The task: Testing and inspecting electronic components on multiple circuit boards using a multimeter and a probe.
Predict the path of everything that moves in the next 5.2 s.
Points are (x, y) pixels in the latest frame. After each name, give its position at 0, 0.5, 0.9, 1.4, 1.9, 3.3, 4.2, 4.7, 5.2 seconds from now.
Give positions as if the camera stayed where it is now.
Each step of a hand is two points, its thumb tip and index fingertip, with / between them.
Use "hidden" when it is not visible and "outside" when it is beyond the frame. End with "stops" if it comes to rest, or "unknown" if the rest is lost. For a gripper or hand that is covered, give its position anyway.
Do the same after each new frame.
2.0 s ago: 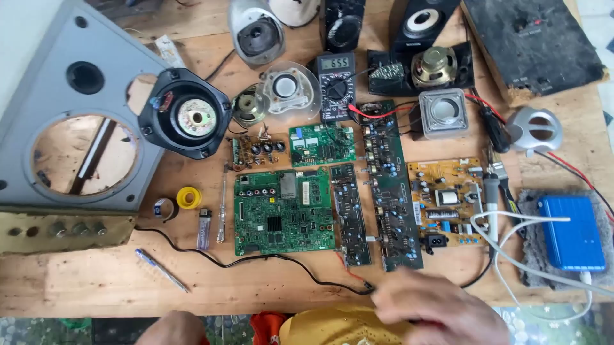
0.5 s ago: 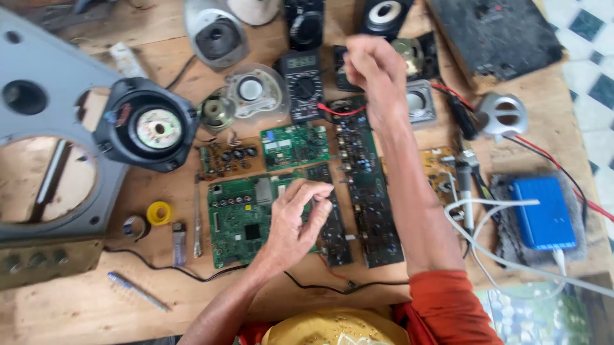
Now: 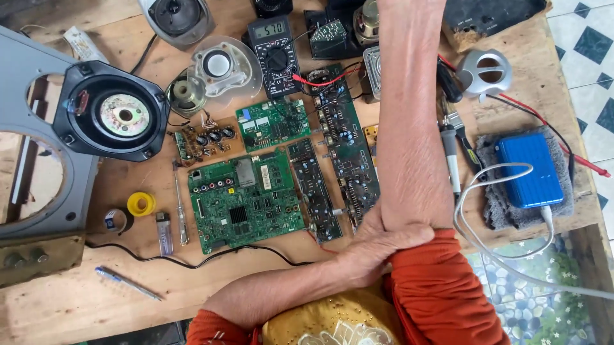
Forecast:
blue and clear ballpoint pen: (128, 284) (128, 284) (128, 284) (128, 284) (128, 284) (122, 294) outside hidden hidden
left hand: (425, 233)/(417, 196) (411, 276)/(420, 240) (259, 340)/(255, 341) outside (257, 339)/outside (133, 291)/(141, 305) outside (80, 331)/(79, 334) (50, 301)/(50, 305)

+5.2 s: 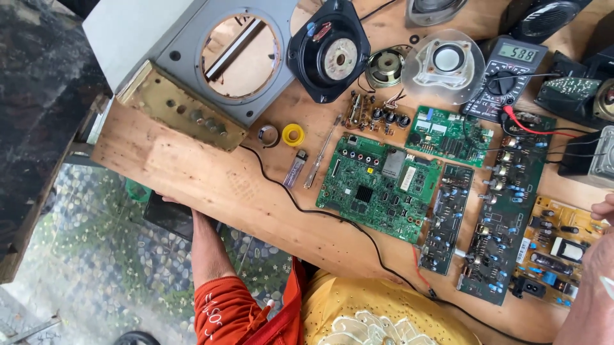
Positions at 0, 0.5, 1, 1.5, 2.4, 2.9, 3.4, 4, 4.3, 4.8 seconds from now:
clear-handled tester screwdriver: (322, 152) (322, 152) (322, 152) (322, 152) (323, 136) (427, 198) outside outside (594, 165) (552, 169)
purple disposable lighter: (296, 169) (296, 169) (296, 169) (296, 169) (296, 169) (296, 169) (296, 169) (302, 158) (340, 157) (414, 154)
left hand: (177, 156)/(174, 158) (166, 159)/(161, 162) (154, 179)/(150, 182) (105, 196)/(100, 191) (318, 151)/(315, 157) (430, 203)/(431, 202) (323, 164)/(308, 144) (308, 164)/(306, 150) (351, 162)/(356, 159) (458, 168)/(457, 137)
right hand: outside/(604, 198) outside/(608, 206) outside outside outside (436, 234)/(433, 219) outside outside outside (608, 174)/(585, 171)

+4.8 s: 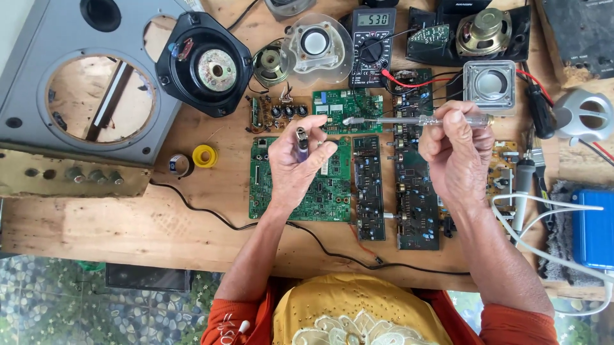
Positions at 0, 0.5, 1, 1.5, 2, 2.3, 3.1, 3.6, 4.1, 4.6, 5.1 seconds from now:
clear-handled tester screwdriver: (419, 121) (411, 130) (416, 121) (468, 99) (494, 106) (508, 115) (447, 122) (439, 113) (479, 123) (467, 113) (454, 138)
purple disposable lighter: (302, 145) (315, 149) (315, 143) (320, 133) (328, 149) (320, 151) (309, 145) (310, 148) (315, 148) (259, 150) (229, 142)
left hand: (336, 147)/(324, 119) (349, 144)/(343, 131) (348, 137)/(344, 130) (330, 138)/(337, 120) (330, 158)/(329, 134) (324, 155)/(322, 137) (309, 143)/(309, 127) (315, 148)/(311, 131) (315, 157)/(314, 136) (269, 150)/(264, 133) (234, 141)/(230, 128)
right hand: (454, 113)/(441, 115) (444, 119)/(431, 122) (448, 109)/(444, 106) (533, 90)/(532, 89) (592, 103)/(561, 102) (610, 111)/(580, 109) (499, 103)/(495, 104) (479, 106)/(481, 107) (552, 130)/(539, 118) (522, 129)/(519, 117) (497, 148)/(479, 139)

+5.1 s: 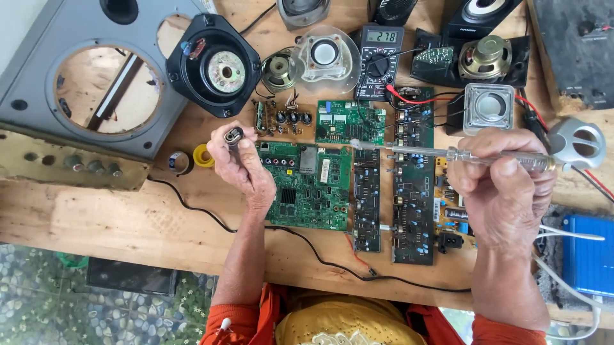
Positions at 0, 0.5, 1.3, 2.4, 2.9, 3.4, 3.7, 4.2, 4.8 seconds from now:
clear-handled tester screwdriver: (454, 154) (455, 158) (488, 152) (473, 164) (457, 146) (491, 179) (495, 178) (498, 169) (581, 167)
purple disposable lighter: (234, 142) (234, 132) (248, 133) (303, 142) (292, 140) (329, 209) (343, 243) (348, 243) (349, 244)
left hand: (240, 141)/(237, 128) (240, 134)/(240, 126) (259, 127)/(254, 119) (304, 146)/(308, 132) (298, 141)/(300, 128) (335, 207)/(335, 205) (345, 241)/(356, 228) (337, 239)/(352, 228) (341, 246)/(353, 228)
right hand: (500, 163)/(482, 154) (496, 166)/(487, 159) (541, 159)/(527, 158) (530, 178)/(523, 164) (479, 164)/(490, 151) (536, 181)/(530, 168) (536, 178)/(534, 166) (541, 164)/(539, 158) outside

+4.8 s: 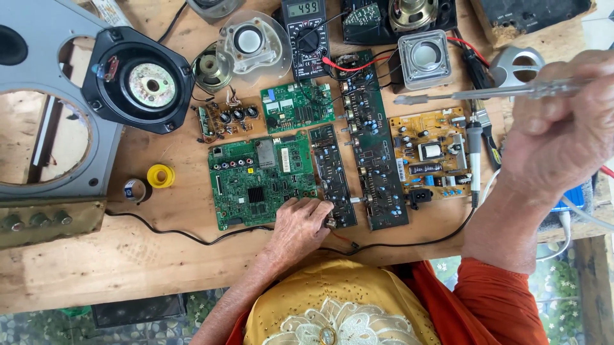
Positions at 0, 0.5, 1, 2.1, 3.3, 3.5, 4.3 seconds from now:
clear-handled tester screwdriver: (513, 92) (547, 86) (549, 75) (433, 27) outside outside (334, 57)
purple disposable lighter: (329, 221) (328, 220) (328, 218) (239, 99) (235, 71) (237, 73) (237, 75)
left hand: (323, 225)/(328, 206) (320, 222)/(324, 207) (321, 221)/(322, 208) (252, 96)/(252, 94) (262, 84)/(225, 45) (261, 85)/(225, 49) (252, 85)/(229, 68)
right hand: (603, 79)/(582, 73) outside/(607, 104) outside (449, 20)/(448, 13) (333, 10)/outside outside (291, 70)/(305, 60)

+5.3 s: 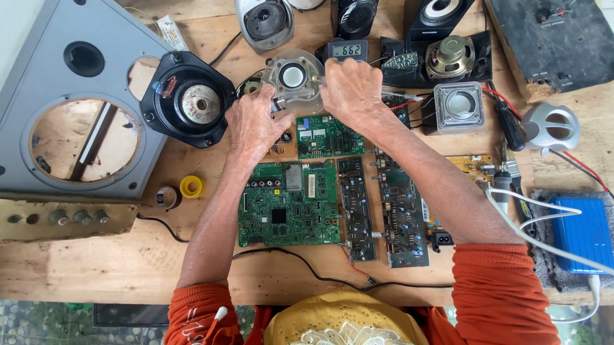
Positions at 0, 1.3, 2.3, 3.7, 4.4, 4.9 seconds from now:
clear-handled tester screwdriver: (372, 90) (397, 56) (536, 53) (505, 43) (498, 53) (377, 156)
purple disposable lighter: (276, 105) (284, 156) (305, 226) (297, 221) (288, 221) (248, 158)
left hand: (291, 117)/(273, 99) (301, 142)/(295, 141) (323, 213)/(321, 208) (315, 208)/(315, 202) (305, 210)/(303, 202) (258, 146)/(249, 134)
right hand: (321, 86)/(337, 76) (388, 46)/(382, 50) (463, 57)/(484, 35) (441, 63)/(457, 37) (429, 73)/(452, 46) (338, 151)/(333, 141)

